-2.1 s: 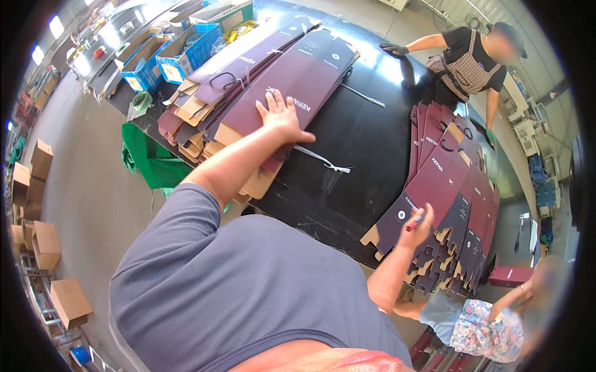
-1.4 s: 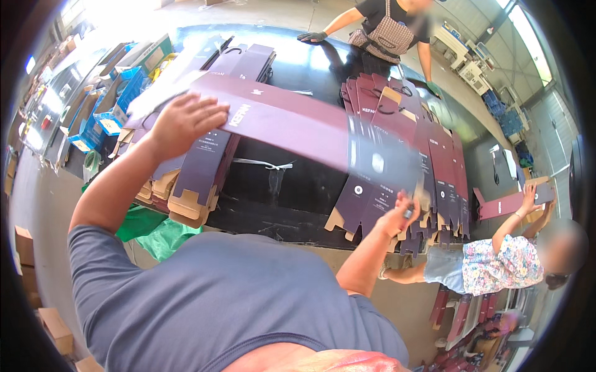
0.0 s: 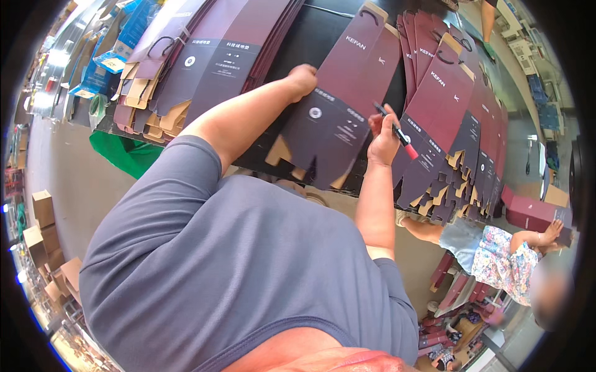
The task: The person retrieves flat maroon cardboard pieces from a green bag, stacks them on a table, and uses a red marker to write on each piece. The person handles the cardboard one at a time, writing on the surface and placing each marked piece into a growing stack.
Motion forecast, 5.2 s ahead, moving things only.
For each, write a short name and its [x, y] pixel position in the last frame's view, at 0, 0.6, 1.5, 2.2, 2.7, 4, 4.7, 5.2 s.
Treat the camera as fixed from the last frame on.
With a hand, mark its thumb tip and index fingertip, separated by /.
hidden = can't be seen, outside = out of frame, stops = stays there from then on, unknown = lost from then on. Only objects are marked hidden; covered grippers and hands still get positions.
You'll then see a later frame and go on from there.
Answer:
red marker pen: [398, 132] [380, 149] [388, 165] [370, 194] [408, 164] [380, 151] [415, 158] [306, 97]
flat maroon cardboard box: [343, 93] [343, 95] [343, 97] [348, 85] [365, 98] [366, 95] [444, 115] [446, 138]
flat maroon cardboard box: [228, 46] [228, 46] [228, 46] [228, 46] [228, 46] [228, 46] [228, 47] [249, 50]
left hand: [321, 79]/[323, 76] [319, 92]/[314, 74] [317, 89]/[310, 73] [329, 69]/[327, 44] [344, 151]/[354, 116] [325, 137]/[316, 102] [209, 46]/[191, 39] [252, 78]/[226, 54]
right hand: [389, 115]/[386, 108] [362, 136]/[364, 134] [380, 145]/[384, 137] [378, 174]/[380, 167] [411, 145]/[414, 134] [381, 136]/[392, 130] [417, 139]/[426, 132] [287, 88]/[308, 75]

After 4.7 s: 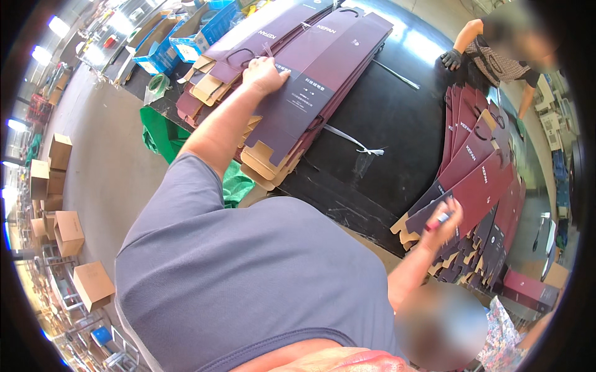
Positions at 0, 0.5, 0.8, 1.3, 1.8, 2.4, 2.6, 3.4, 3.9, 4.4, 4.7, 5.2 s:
red marker pen: [438, 220] [360, 147] [345, 138] [406, 200] [411, 203] [411, 198] [414, 198] [419, 201] [413, 199] [410, 194] [427, 195] [472, 248]
flat maroon cardboard box: [470, 186] [468, 205] [468, 205] [468, 205] [468, 205] [468, 205] [468, 205] [468, 205] [468, 205] [468, 205] [468, 205] hidden
flat maroon cardboard box: [303, 79] [325, 90] [332, 79] [408, 135] [386, 144] [385, 143] [387, 142] [394, 152] [394, 151] [394, 150] [402, 147] [469, 193]
left hand: [287, 73]/[271, 60] [319, 116]/[301, 86] [298, 84]/[282, 59] [371, 137]/[370, 132] [362, 153]/[358, 148] [362, 154]/[358, 149] [362, 152]/[359, 147] [363, 171]/[365, 142] unknown
right hand: [443, 204]/[451, 199] [347, 134]/[366, 128] [327, 125]/[350, 114] [421, 183]/[422, 177] [400, 187]/[401, 186] [400, 182]/[400, 182] [408, 183]/[407, 182] [408, 186]/[408, 185] [400, 185]/[402, 185] [412, 181]/[420, 179] [414, 182]/[426, 177] [472, 233]/[482, 233]

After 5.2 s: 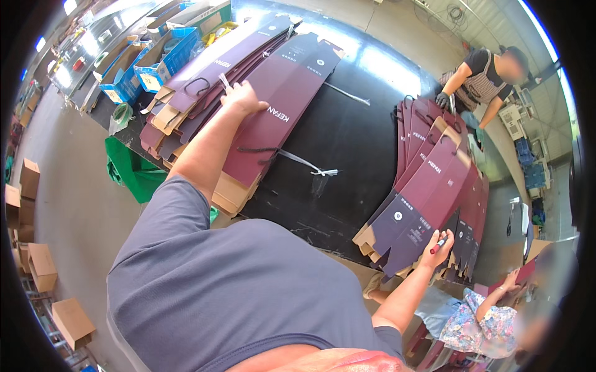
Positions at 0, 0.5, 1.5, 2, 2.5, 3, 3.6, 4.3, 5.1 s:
red marker pen: [439, 245] [397, 226] [386, 202] [359, 191] [369, 204] [393, 201] [373, 212] [370, 206] [399, 205]
flat maroon cardboard box: [275, 107] [280, 102] [377, 126] [340, 152] [343, 153] [343, 156] [342, 161] [343, 164] [347, 159]
left hand: [266, 105]/[245, 80] [256, 76]/[249, 65] [366, 117]/[375, 69] [311, 171]/[309, 165] [314, 173]/[311, 168] [317, 172]/[313, 167] [317, 173]/[313, 168] [318, 172]/[313, 167] [319, 190]/[320, 158]
right hand: [437, 231]/[446, 229] [403, 209]/[412, 205] [376, 184]/[387, 179] [362, 186]/[375, 178] [363, 190]/[364, 183] [386, 188]/[389, 183] [362, 200]/[364, 197] [355, 193]/[358, 193] [389, 192]/[389, 189]

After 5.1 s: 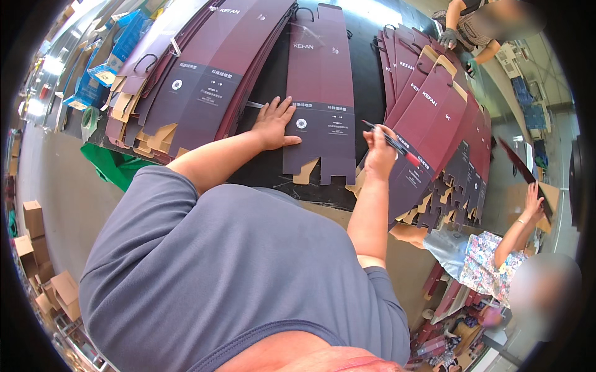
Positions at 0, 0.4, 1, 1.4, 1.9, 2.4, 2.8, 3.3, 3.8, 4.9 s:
red marker pen: [393, 144] [371, 130] [374, 130] [358, 131] [417, 167] [337, 145] [323, 147] [331, 152] [386, 162] [364, 159]
flat maroon cardboard box: [321, 98] [321, 97] [321, 99] [323, 94] [399, 115] [405, 123] stops
flat maroon cardboard box: [210, 70] [210, 70] [210, 70] [210, 70] [217, 73] [232, 63] [236, 67] [242, 65] [327, 116] [320, 119]
right hand: [379, 129]/[379, 127] [351, 120]/[353, 120] [358, 115]/[361, 114] [352, 122]/[362, 114] [415, 155]/[429, 154] [332, 131]/[342, 119] [318, 137]/[331, 123] [329, 139]/[340, 129] [377, 145]/[378, 138] [346, 146]/[349, 145]

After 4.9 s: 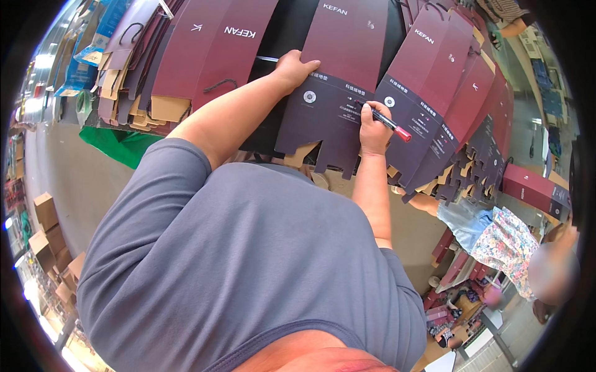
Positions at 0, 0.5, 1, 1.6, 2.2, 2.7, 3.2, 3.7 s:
red marker pen: [386, 121] [438, 160] [395, 100] [392, 100] [381, 99] [436, 129] [421, 113] [472, 142]
flat maroon cardboard box: [337, 74] [359, 52] [351, 61] [349, 56] [346, 50] [410, 63] [422, 68] [435, 77]
flat maroon cardboard box: [219, 37] [219, 37] [219, 37] [219, 37] [219, 37] [207, 26] outside [314, 28]
left hand: [319, 63]/[309, 62] [367, 25]/[362, 23] [325, 109]/[316, 74] unknown
right hand: [366, 105]/[369, 104] [436, 137]/[436, 134] [376, 87]/[378, 87] [374, 86]/[379, 85] [373, 90]/[393, 90] [428, 114]/[445, 111] [425, 105]/[441, 104] [481, 138]/[473, 107]

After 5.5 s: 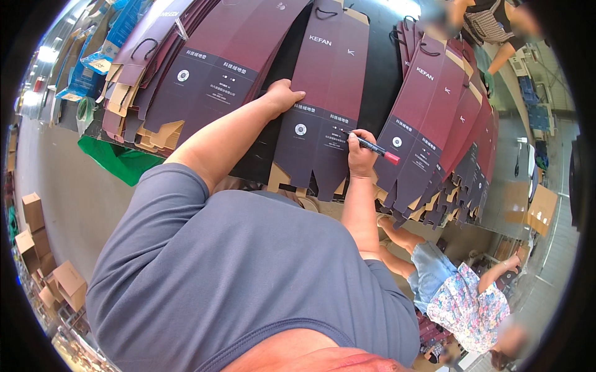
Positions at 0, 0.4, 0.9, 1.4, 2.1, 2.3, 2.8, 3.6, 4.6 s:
red marker pen: [373, 148] [368, 145] [430, 187] [408, 162] [394, 152] [414, 171] [399, 171] [367, 128] [362, 144]
flat maroon cardboard box: [326, 102] [325, 100] [389, 106] [359, 111] [360, 111] [360, 109] [410, 117] [416, 103] [416, 112]
flat maroon cardboard box: [219, 60] [219, 60] [219, 60] [219, 60] [219, 60] [219, 60] [219, 60] [255, 53] [349, 83]
left hand: [305, 93]/[298, 92] [304, 92]/[296, 92] [371, 71]/[366, 68] [329, 143]/[332, 116] [330, 143]/[331, 113] [335, 134]/[326, 96] [323, 78]/[320, 64] [239, 41]/[219, 21] [320, 68]/[317, 65]
right hand: [351, 134]/[353, 133] [348, 132]/[350, 132] [430, 163]/[431, 161] [391, 147]/[394, 143] [377, 140]/[380, 138] [404, 150]/[405, 146] [400, 145]/[407, 136] [373, 123]/[388, 114] [368, 135]/[376, 128]

